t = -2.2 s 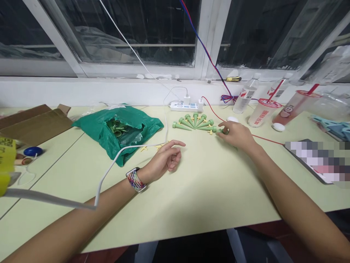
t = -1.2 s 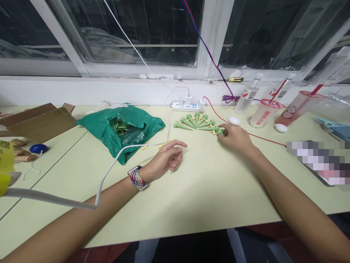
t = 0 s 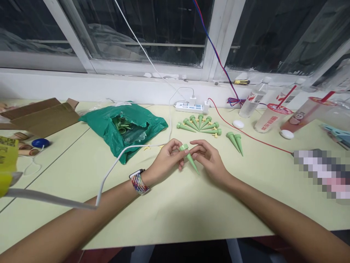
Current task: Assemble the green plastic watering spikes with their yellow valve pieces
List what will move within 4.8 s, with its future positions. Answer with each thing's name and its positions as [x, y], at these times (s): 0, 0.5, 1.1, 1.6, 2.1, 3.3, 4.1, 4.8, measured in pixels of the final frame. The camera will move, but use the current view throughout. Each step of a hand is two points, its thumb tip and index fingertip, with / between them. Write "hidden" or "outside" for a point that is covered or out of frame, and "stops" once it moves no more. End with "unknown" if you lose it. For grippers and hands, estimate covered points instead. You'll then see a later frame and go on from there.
green plastic watering spike: [189, 157] [158, 135] [155, 133] [144, 135] [171, 148] [180, 154] [182, 157] [187, 154]
yellow plastic valve piece: hidden [172, 145] [170, 155] [176, 162] [186, 157] [189, 151] [188, 154] [191, 149]
left hand: [190, 150]/[183, 149] [158, 131]/[154, 125] [156, 127]/[154, 124] [143, 126]/[147, 124] [172, 141]/[176, 136] [192, 157]/[184, 145] [190, 157]/[185, 148] [186, 150]/[187, 140]
right hand: [192, 154]/[191, 145] [182, 151]/[173, 145] [177, 158]/[165, 158] [177, 164]/[173, 164] [187, 158]/[184, 158] [190, 154]/[191, 153] [193, 160]/[186, 162] [198, 152]/[191, 153]

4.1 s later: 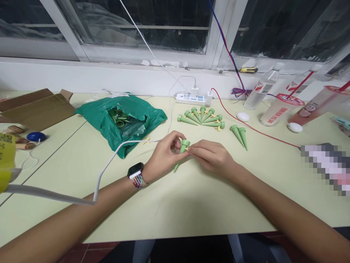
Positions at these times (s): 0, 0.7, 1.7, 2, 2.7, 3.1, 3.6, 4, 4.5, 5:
green plastic watering spike: [182, 151] [187, 148] [189, 154] [188, 147] [188, 150] [188, 150] [184, 144] [160, 124] [155, 120] [154, 122]
yellow plastic valve piece: [188, 148] [192, 142] [193, 148] [193, 141] [193, 144] [193, 144] [191, 142] [166, 120] [160, 117] [159, 118]
small yellow valve pin: hidden hidden hidden hidden hidden hidden hidden [173, 136] [173, 136] [185, 140]
left hand: [190, 151]/[186, 142] [187, 144]/[188, 133] [190, 150]/[192, 139] [188, 145]/[187, 129] [189, 147]/[191, 144] [189, 148]/[191, 145] [186, 142]/[187, 130] [162, 121]/[163, 111] [156, 118]/[157, 108] [156, 119]/[157, 110]
right hand: [194, 154]/[187, 156] [199, 146]/[192, 147] [195, 150]/[194, 151] [194, 145]/[194, 142] [193, 147]/[193, 146] [191, 146]/[194, 146] [191, 145]/[192, 143] [180, 155]/[172, 142] [183, 153]/[172, 148] [184, 151]/[178, 153]

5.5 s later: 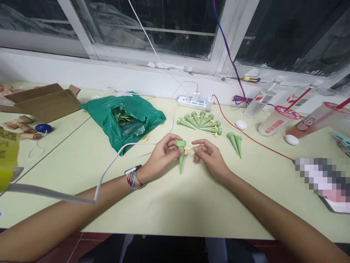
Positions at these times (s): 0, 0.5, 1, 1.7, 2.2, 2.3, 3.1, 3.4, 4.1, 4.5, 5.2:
green plastic watering spike: [181, 153] [181, 155] [181, 155] [184, 157] [184, 156] [183, 157] [184, 157] [184, 158] [181, 159] [181, 162] [183, 171]
yellow plastic valve piece: [186, 149] [187, 151] [187, 150] [189, 152] [189, 152] [189, 152] [190, 152] [189, 153] [187, 155] [187, 156] [190, 164]
small yellow valve pin: [194, 148] [193, 150] [195, 149] [193, 152] [193, 151] [193, 151] [194, 153] [193, 153] [190, 155] [190, 157] [193, 165]
left hand: [186, 149]/[182, 142] [187, 151]/[183, 144] [186, 150]/[184, 144] [188, 153]/[188, 145] [187, 152]/[187, 144] [188, 152]/[187, 145] [188, 153]/[188, 145] [189, 155]/[188, 146] [190, 158]/[186, 147] [191, 159]/[186, 149] [192, 166]/[188, 158]
right hand: [193, 148]/[193, 147] [194, 152]/[195, 150] [194, 151]/[196, 149] [193, 152]/[192, 156] [192, 154]/[195, 151] [192, 153]/[194, 153] [195, 148]/[192, 158] [193, 151]/[195, 161] [190, 157]/[196, 164] [190, 160]/[189, 161] [194, 166]/[199, 173]

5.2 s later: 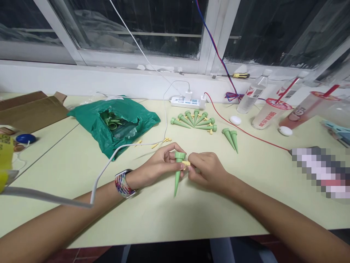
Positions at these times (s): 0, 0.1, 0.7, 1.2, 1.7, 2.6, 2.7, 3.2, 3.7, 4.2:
green plastic watering spike: [178, 171] [178, 169] [179, 170] [179, 163] [181, 167] [182, 170] [183, 172] [180, 167] [180, 166] [179, 163]
left hand: [187, 165]/[183, 158] [188, 164]/[183, 156] [188, 163]/[183, 159] [189, 164]/[181, 153] [189, 161]/[186, 155] [189, 165]/[191, 161] [191, 166]/[192, 162] [190, 164]/[189, 152] [190, 163]/[189, 152] [189, 161]/[187, 149]

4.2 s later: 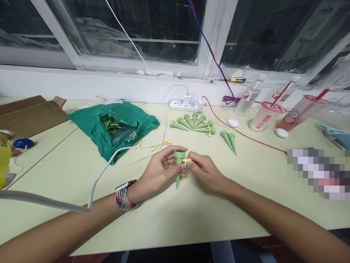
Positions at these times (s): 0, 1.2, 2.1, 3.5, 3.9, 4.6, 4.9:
green plastic watering spike: [179, 166] [181, 155] [184, 161] [203, 137] stops
yellow plastic valve piece: [186, 161] [188, 153] [190, 158] [201, 142] stops
small yellow valve pin: [190, 160] [191, 152] [192, 158] hidden hidden hidden hidden
left hand: [189, 164]/[187, 152] [185, 158]/[182, 153] [186, 163]/[186, 164] [172, 151]/[174, 146] [173, 152]/[175, 151] stops
right hand: [187, 163]/[193, 171] [189, 153]/[196, 163] [193, 161]/[198, 167] [207, 143]/[210, 140] [208, 143]/[211, 139] [210, 142]/[212, 137] [214, 142]/[214, 134]

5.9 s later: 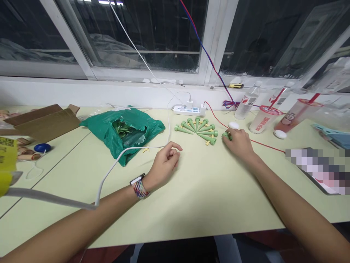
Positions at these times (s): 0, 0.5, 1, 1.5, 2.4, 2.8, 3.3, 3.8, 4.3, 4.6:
green plastic watering spike: [226, 135] [190, 155] [179, 159] [154, 139] [155, 142] [168, 158] [172, 161] [172, 165] [171, 167] [170, 168]
yellow plastic valve piece: hidden [171, 146] hidden hidden [180, 170] [190, 156] [185, 153] [181, 157] [179, 158] [178, 161]
left hand: [180, 155]/[182, 152] [190, 161]/[190, 144] [190, 162]/[189, 145] [161, 140]/[166, 129] [160, 133]/[167, 130] [174, 142]/[180, 144] [178, 146]/[180, 150] [176, 147]/[180, 153] [178, 149]/[180, 156] [174, 149]/[178, 154]
right hand: [225, 136]/[225, 134] [198, 149]/[200, 144] [192, 154]/[189, 148] [176, 160]/[169, 153] [186, 168]/[182, 171] [191, 159]/[192, 155] [186, 150]/[189, 152] [183, 158]/[182, 158] [186, 161]/[180, 163] [180, 163]/[180, 163]

